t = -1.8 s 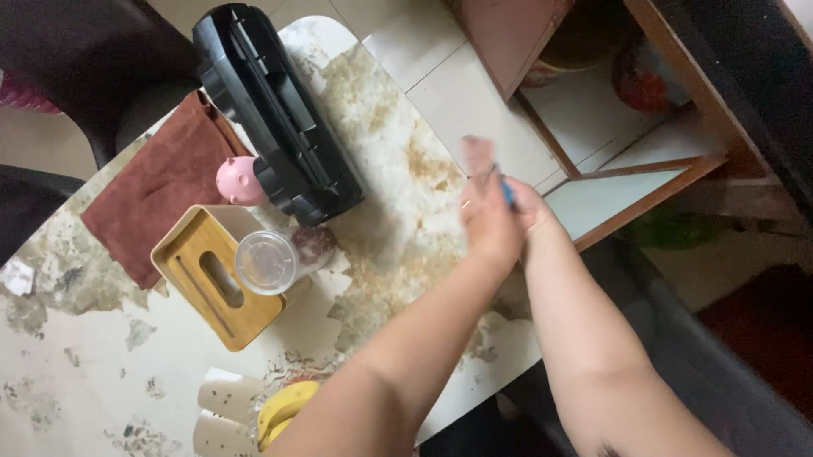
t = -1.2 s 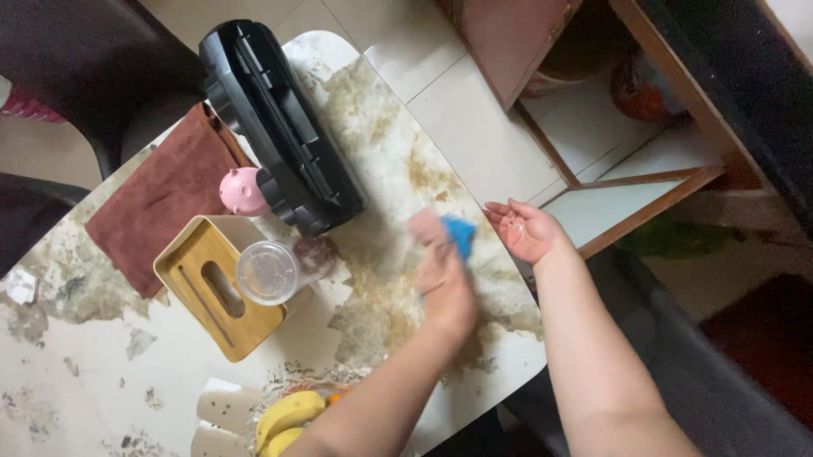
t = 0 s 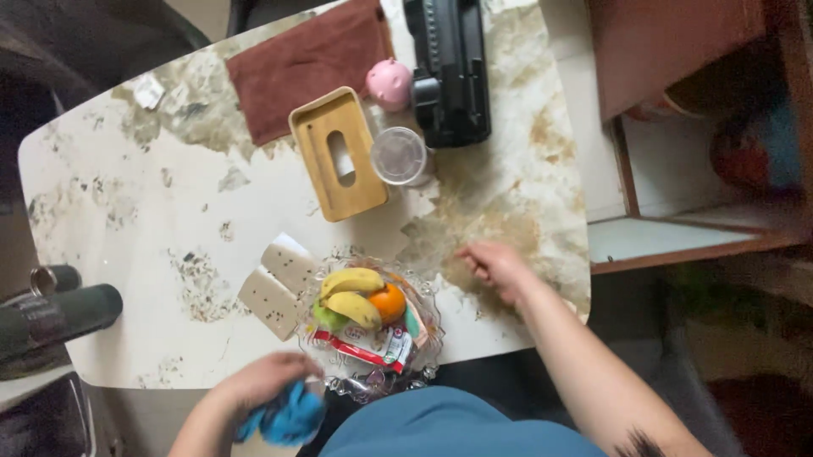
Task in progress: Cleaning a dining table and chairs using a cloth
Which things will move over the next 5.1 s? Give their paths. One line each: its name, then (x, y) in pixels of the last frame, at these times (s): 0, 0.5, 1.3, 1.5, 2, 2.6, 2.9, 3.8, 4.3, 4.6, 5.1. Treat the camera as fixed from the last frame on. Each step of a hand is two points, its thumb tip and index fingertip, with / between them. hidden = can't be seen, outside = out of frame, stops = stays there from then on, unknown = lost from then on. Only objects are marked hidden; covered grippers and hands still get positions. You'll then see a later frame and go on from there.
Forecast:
blue and pink cleaning cloth: (285, 415) (326, 388) (398, 316) (382, 333) (351, 360) (459, 318) (517, 309) outside (480, 439) (467, 424) (451, 406)
glass platter of fruit and snacks: (370, 324) (372, 318) (463, 250) (453, 256) stops
gray padded dining chair: (673, 387) (673, 387) (673, 387) (673, 387) (673, 387) (673, 387) (673, 387) (673, 387) (615, 399) (617, 399) (541, 415)
left hand: (317, 363)/(325, 373) (319, 360)/(319, 371) (399, 290)/(395, 289) (384, 305)/(386, 296) (353, 336)/(361, 327) (451, 365)/(454, 322) (493, 352)/(505, 318) outside outside/(553, 435) outside/(542, 432) (457, 414)/(480, 422)
right hand: (468, 243)/(458, 252) (431, 266)/(438, 281) (545, 188)/(544, 201) (565, 202)/(557, 212) (491, 344)/(480, 373) outside outside outside outside outside outside

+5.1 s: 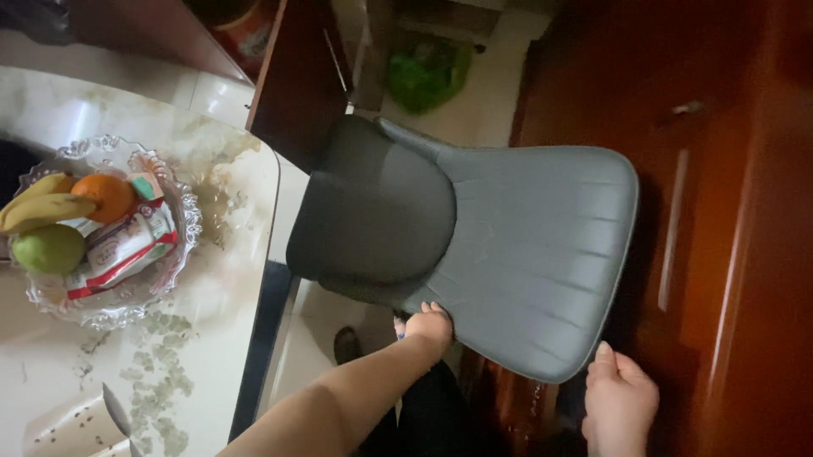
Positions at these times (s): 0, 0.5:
blue and pink cleaning cloth: (400, 330) (423, 370)
left hand: (407, 327)/(435, 308) (442, 349)/(426, 324)
right hand: (608, 346)/(594, 351) (642, 338)/(625, 330)

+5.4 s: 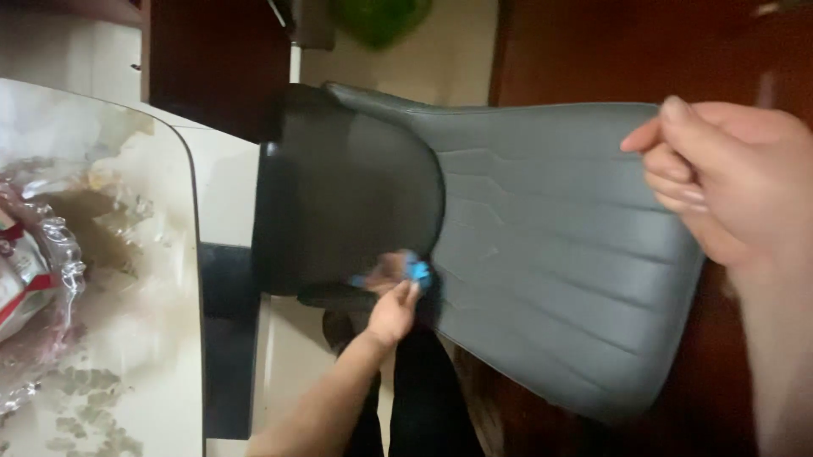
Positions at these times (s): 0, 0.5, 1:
blue and pink cleaning cloth: (395, 272) (528, 215) (553, 97)
left hand: (414, 287)/(415, 292) (524, 217)/(526, 219) (507, 142)/(541, 113)
right hand: (664, 104)/(633, 148) (773, 186)/(730, 248) (809, 197)/(750, 263)

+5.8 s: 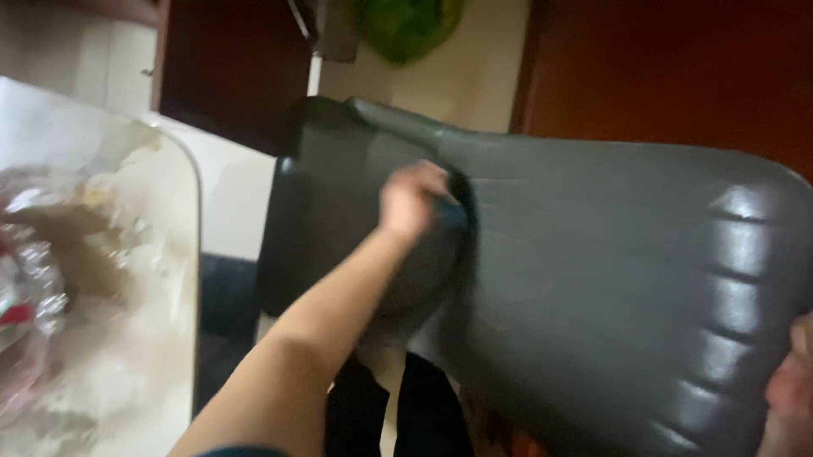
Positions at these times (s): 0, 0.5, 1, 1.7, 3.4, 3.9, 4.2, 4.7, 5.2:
blue and pink cleaning cloth: (442, 201) (338, 117) (315, 316) outside outside outside outside outside outside
left hand: (429, 184)/(431, 188) (358, 152)/(357, 132) (341, 326)/(327, 307) outside outside outside outside outside outside

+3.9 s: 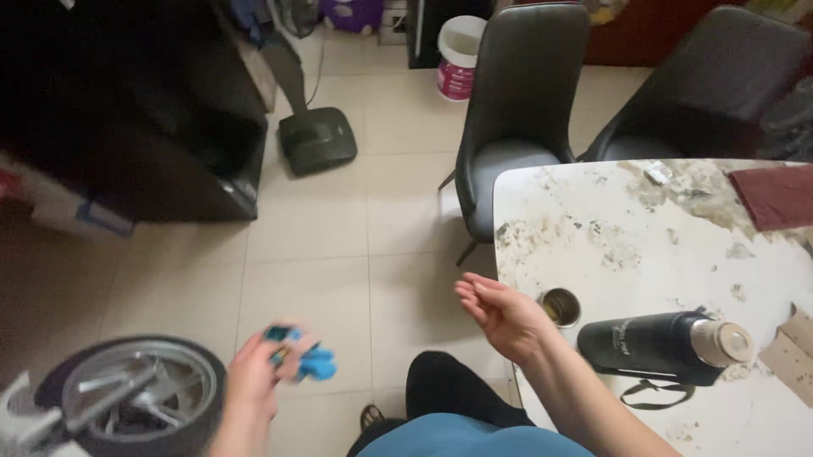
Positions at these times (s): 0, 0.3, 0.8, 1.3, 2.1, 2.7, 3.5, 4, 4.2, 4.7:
blue and pink cleaning cloth: (300, 355) (408, 197) (346, 85) outside outside outside outside (539, 9) (548, 59) (581, 26)
left hand: (290, 345)/(290, 327) (383, 192)/(394, 177) (331, 74)/(337, 66) outside outside outside outside outside (549, 20)/(560, 22) (555, 4)/(571, 7)
right hand: (476, 288)/(467, 278) (518, 232)/(515, 222) (473, 63)/(473, 62) outside outside outside outside (546, 9)/(549, 16) (551, 56)/(545, 59) (577, 27)/(571, 25)

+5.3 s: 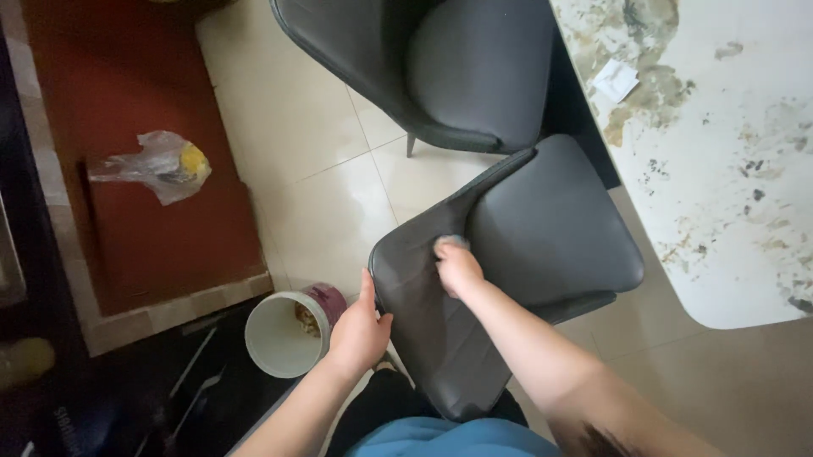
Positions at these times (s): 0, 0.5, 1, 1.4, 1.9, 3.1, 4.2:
blue and pink cleaning cloth: (450, 245) (403, 255) (421, 225) (422, 232) (415, 232) (441, 230) (424, 230)
right hand: (439, 251)/(430, 262) (391, 262)/(380, 258) (408, 240)/(426, 218) (416, 248)/(424, 233) (416, 248)/(425, 246) (445, 234)/(430, 222) (405, 239)/(412, 234)

